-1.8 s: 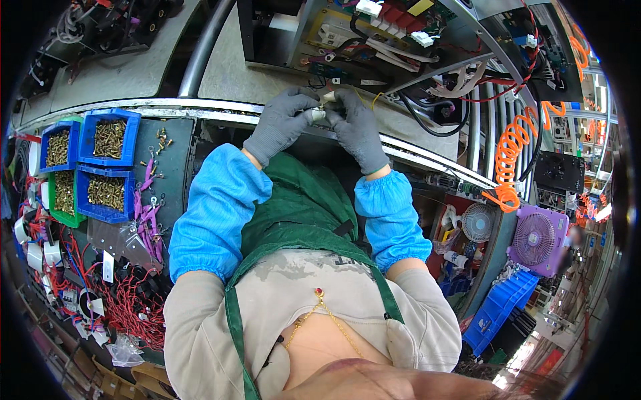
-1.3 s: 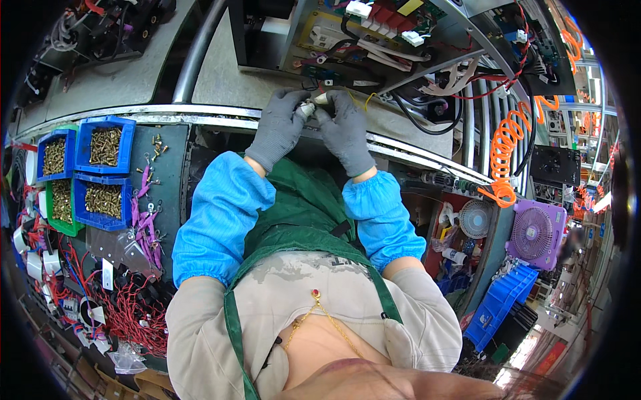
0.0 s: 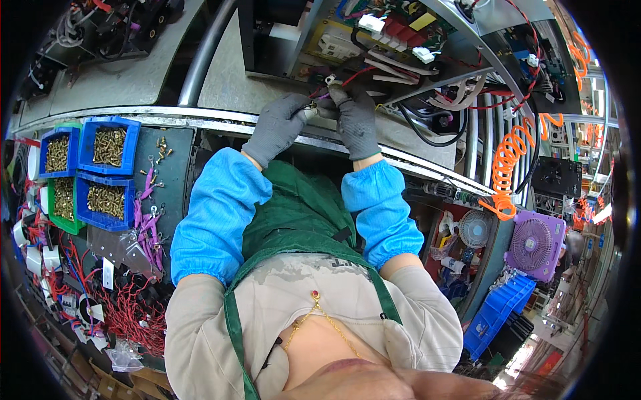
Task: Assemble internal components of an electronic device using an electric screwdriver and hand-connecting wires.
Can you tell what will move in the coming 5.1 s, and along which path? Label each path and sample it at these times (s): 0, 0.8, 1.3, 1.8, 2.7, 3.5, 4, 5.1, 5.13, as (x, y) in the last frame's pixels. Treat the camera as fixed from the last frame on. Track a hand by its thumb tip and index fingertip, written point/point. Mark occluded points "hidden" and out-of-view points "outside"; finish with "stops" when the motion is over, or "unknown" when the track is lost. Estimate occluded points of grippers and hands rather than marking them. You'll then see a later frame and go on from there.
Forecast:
red wire with ring terminal: (343, 82) (333, 86) (322, 73) (319, 74) (324, 75) (328, 71) (333, 62) (319, 65) (320, 64)
left hand: (311, 112)/(308, 102) (311, 105)/(309, 94) (313, 87)/(309, 80) (314, 90)/(309, 88) (314, 83)/(315, 82) (319, 75)/(322, 70) (329, 66)/(327, 59) (327, 75)/(327, 61) (323, 70)/(323, 59)
right hand: (331, 89)/(330, 86) (350, 89)/(351, 88) (366, 73)/(359, 71) (329, 81)/(332, 79) (332, 90)/(337, 81) (336, 86)/(338, 77) (349, 84)/(347, 75) (370, 104)/(376, 93) (384, 108)/(392, 100)

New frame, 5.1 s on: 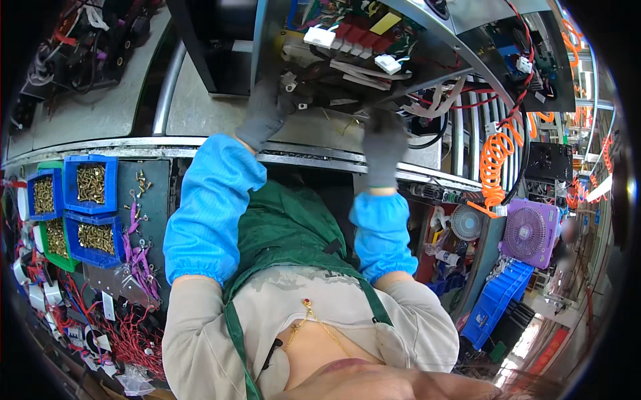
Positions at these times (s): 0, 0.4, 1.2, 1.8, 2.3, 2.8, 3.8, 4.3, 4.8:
red wire with ring terminal: (294, 80) (300, 83) (288, 79) (287, 82) (313, 88) stops
thick black cable: (419, 146) (397, 112) (305, 100) (301, 85) (311, 74) (314, 74) (305, 74) (312, 75) (332, 83)
left hand: (297, 85)/(297, 73) (292, 86)/(293, 70) (275, 83)/(277, 67) (285, 89)/(287, 66) (293, 95)/(301, 64) (294, 96)/(304, 70) (288, 82)/(287, 76) (304, 76)/(299, 76) (317, 91)/(314, 83)
right hand: (365, 118)/(373, 109) (397, 115)/(396, 109) (301, 96)/(297, 93) (302, 78)/(305, 75) (309, 89)/(313, 83) (315, 87)/(314, 81) (302, 79)/(307, 75) (291, 70)/(322, 65) (307, 79)/(338, 74)

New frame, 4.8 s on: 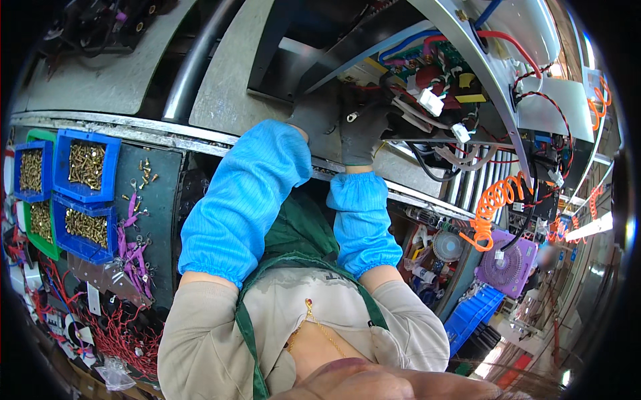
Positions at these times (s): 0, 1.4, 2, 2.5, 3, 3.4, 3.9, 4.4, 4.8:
silver powered screwdriver: (426, 220) (426, 220) (406, 236) (357, 213) (349, 199) (353, 195) (339, 194) (329, 196) (339, 200)
thick black cable: (363, 102) (375, 120) stops
left hand: (342, 104)/(339, 95) (323, 109)/(329, 93) (334, 92)/(330, 79) (335, 89)/(334, 73) (342, 90)/(339, 85) (340, 89)/(337, 84) (342, 90)/(338, 84) (341, 90)/(338, 83) (337, 101)/(334, 93)
right hand: (341, 94)/(370, 95) (427, 195)/(438, 192) (408, 259)/(415, 246) (366, 219)/(349, 197) (345, 209)/(361, 162) (371, 204)/(346, 168) (328, 200)/(351, 160) (324, 192)/(340, 160) (343, 194)/(341, 161)

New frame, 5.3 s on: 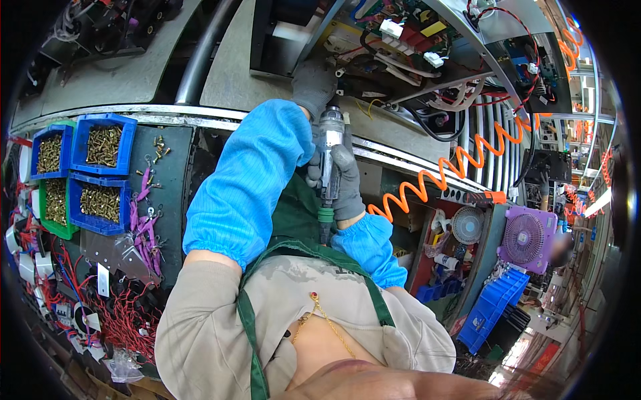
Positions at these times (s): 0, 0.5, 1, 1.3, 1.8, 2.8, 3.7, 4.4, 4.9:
silver powered screwdriver: (330, 150) (329, 148) (336, 150) (377, 177) (439, 148) stops
thick black cable: (364, 86) (364, 86) (364, 86) (364, 86) (373, 95) (388, 112) (383, 107) (345, 86) (343, 85)
left hand: (329, 71)/(327, 68) (327, 69)/(323, 62) (329, 57)/(323, 62) (315, 69)/(317, 67) (330, 94)/(329, 87) (378, 116)/(373, 105) (370, 118)/(371, 107) (338, 106)/(340, 103) (334, 89)/(326, 80)
right hand: (338, 150)/(332, 124) (328, 147)/(335, 122) (333, 145)/(340, 122) (371, 187)/(375, 160) (363, 103)/(360, 92) (392, 114)/(393, 109) (380, 111)/(381, 104) (345, 90)/(341, 81) (350, 83)/(349, 75)

